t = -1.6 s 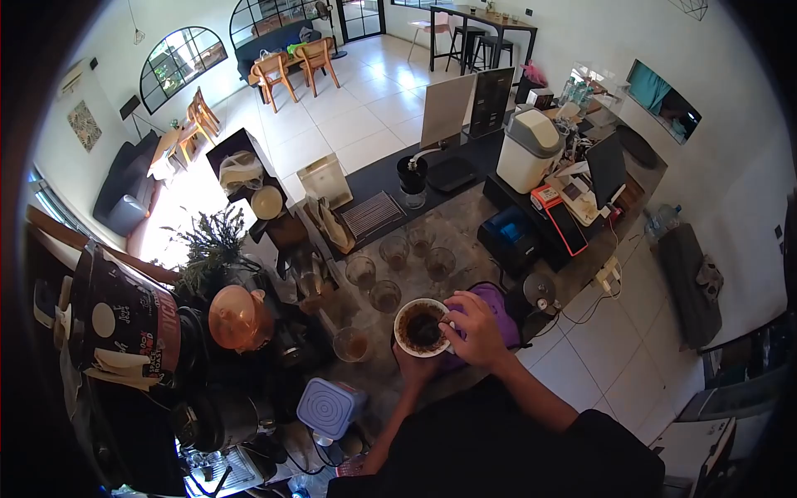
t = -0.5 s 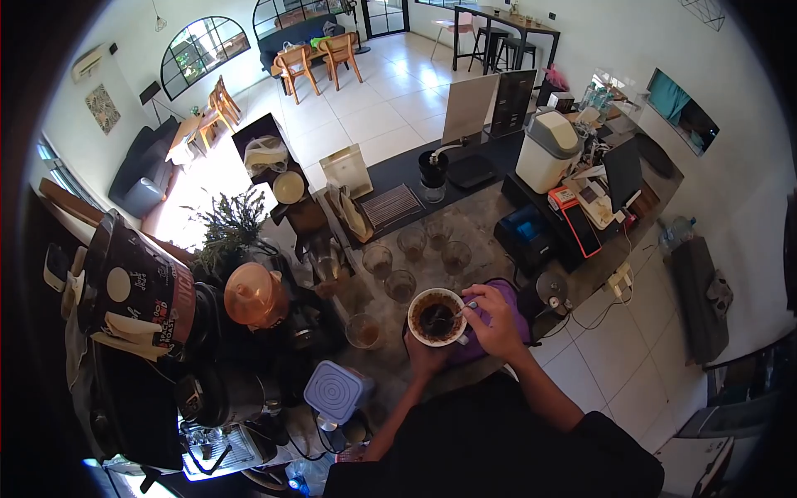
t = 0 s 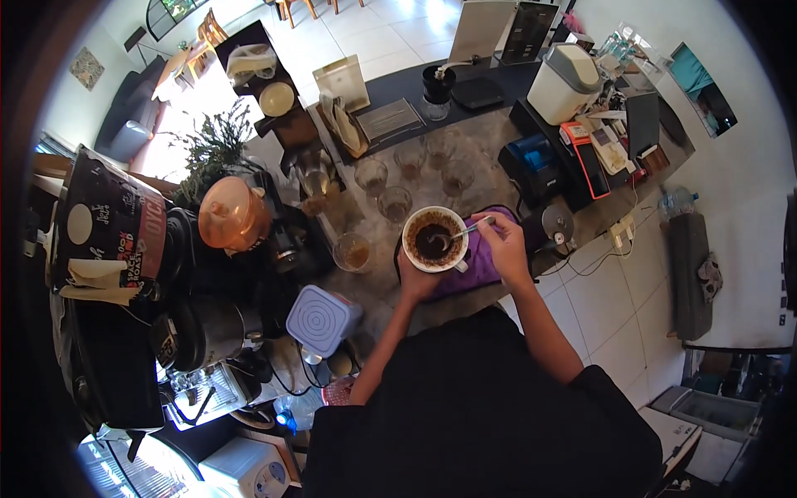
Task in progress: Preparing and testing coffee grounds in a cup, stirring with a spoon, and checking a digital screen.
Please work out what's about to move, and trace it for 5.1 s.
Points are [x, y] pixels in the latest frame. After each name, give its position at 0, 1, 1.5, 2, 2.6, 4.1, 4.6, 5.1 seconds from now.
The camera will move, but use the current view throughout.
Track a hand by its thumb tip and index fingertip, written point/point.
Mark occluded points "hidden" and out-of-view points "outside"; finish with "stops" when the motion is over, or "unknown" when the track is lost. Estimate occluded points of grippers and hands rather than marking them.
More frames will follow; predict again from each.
small metal spoon: [462, 233] [451, 226] [455, 229] [440, 236] [437, 237] [443, 239] [446, 241] [448, 232]
right hand: [479, 223]/[474, 219] [467, 222]/[468, 218] [465, 226]/[467, 219] [454, 230]/[455, 221] [453, 232]/[453, 225] [460, 239]/[461, 233] [464, 238]/[468, 241] [467, 222]/[470, 232]

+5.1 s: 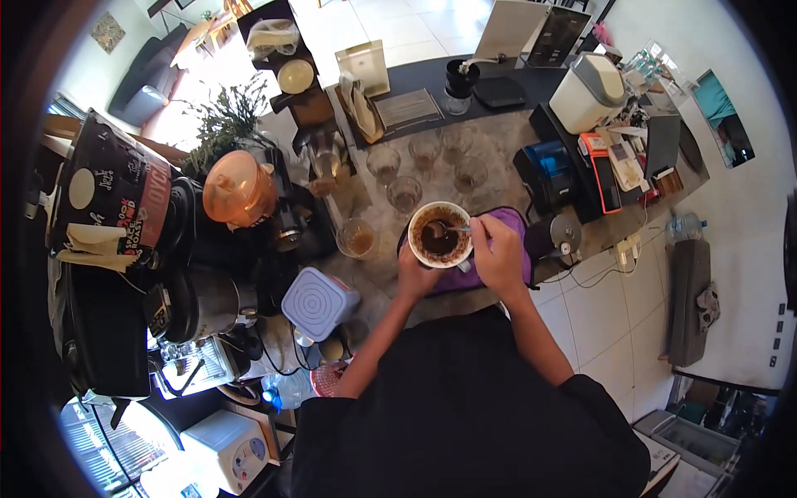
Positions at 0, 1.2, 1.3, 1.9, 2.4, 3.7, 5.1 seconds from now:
white coffee cup: [441, 235] [439, 240] [440, 240] [438, 240] [437, 240] [434, 240] [424, 243]
small metal spoon: [453, 229] [440, 240] [445, 238] [445, 242] [445, 240] [446, 255] [454, 257]
right hand: [473, 221]/[476, 231] [461, 241]/[465, 244] [466, 240]/[470, 243] [466, 242]/[470, 246] [467, 243]/[471, 246] [471, 259]/[473, 263] [479, 253]/[483, 256]

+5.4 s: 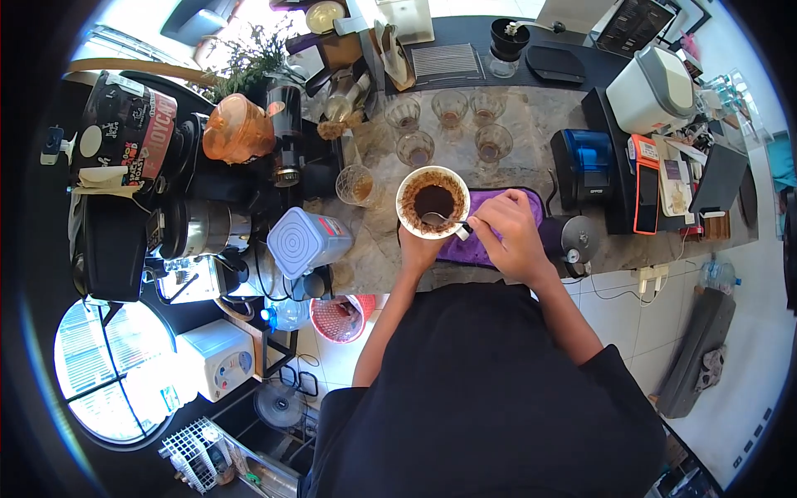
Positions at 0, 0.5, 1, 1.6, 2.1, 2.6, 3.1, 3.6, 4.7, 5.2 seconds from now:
small metal spoon: [446, 222] [448, 225] [448, 225] [453, 223] [451, 223] [451, 222] [453, 226] [450, 217] [450, 222] [451, 201]
right hand: [472, 222]/[479, 225] [477, 227]/[481, 226] [480, 223]/[484, 224] [483, 222]/[490, 221] [474, 228]/[482, 225] [473, 226]/[480, 222] [480, 227]/[486, 224] [475, 218]/[479, 216] [479, 219]/[484, 216] [473, 198]/[479, 200]

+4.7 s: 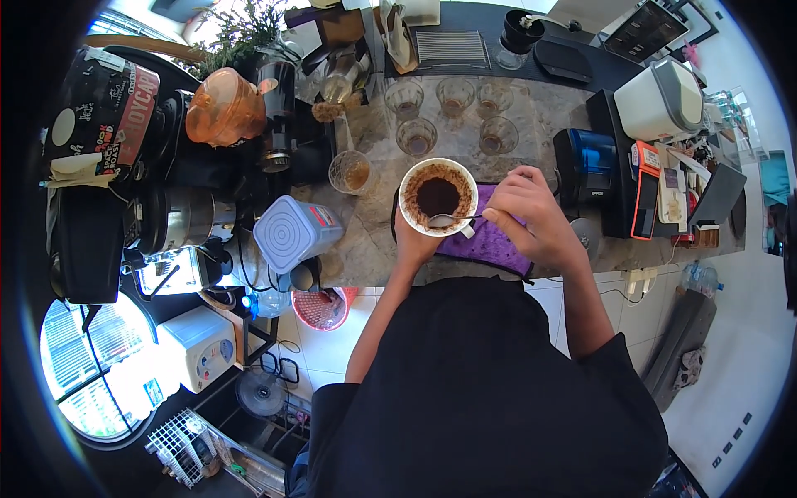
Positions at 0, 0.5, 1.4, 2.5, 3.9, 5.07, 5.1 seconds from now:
small metal spoon: [456, 219] [456, 196] [438, 181] [421, 183] [430, 190] [427, 198] [428, 198]
right hand: [487, 217]/[491, 215] [479, 194]/[485, 197] [452, 176]/[460, 179] [432, 184]/[445, 186] [443, 193]/[454, 195] [448, 199]/[458, 202] [450, 198]/[458, 201]

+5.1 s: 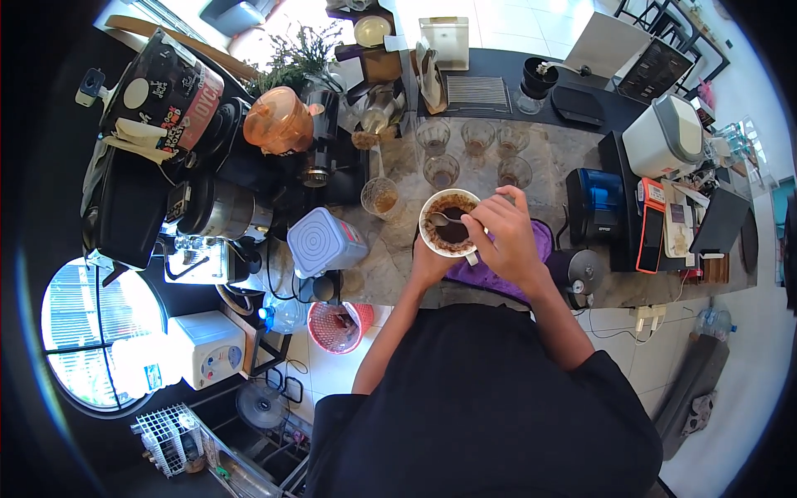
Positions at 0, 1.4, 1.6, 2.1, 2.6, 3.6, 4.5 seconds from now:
small metal spoon: [446, 220] [452, 233] [451, 235] [449, 238] [457, 235] [455, 231] [452, 222]
right hand: [465, 222]/[472, 225] [472, 233]/[478, 236] [472, 236]/[478, 238] [474, 235]/[480, 237] [481, 234]/[486, 236] [477, 229]/[483, 232] [471, 218]/[476, 224]

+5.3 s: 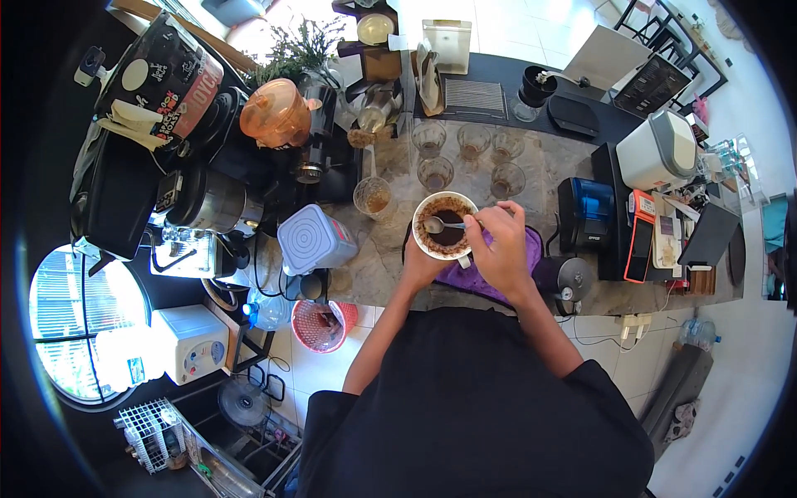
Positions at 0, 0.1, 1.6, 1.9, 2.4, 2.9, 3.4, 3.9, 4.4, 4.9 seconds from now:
small metal spoon: [446, 225] [444, 227] [462, 224] [463, 224] [462, 224] [470, 227] [470, 231] [471, 224] stops
right hand: [467, 221]/[471, 225] [464, 223]/[468, 227] [476, 223]/[481, 225] [477, 223]/[483, 224] [477, 224]/[482, 227] [488, 217]/[492, 224] [492, 218]/[488, 232] [499, 214]/[490, 228] [492, 214]/[492, 224] [484, 215]/[488, 221]

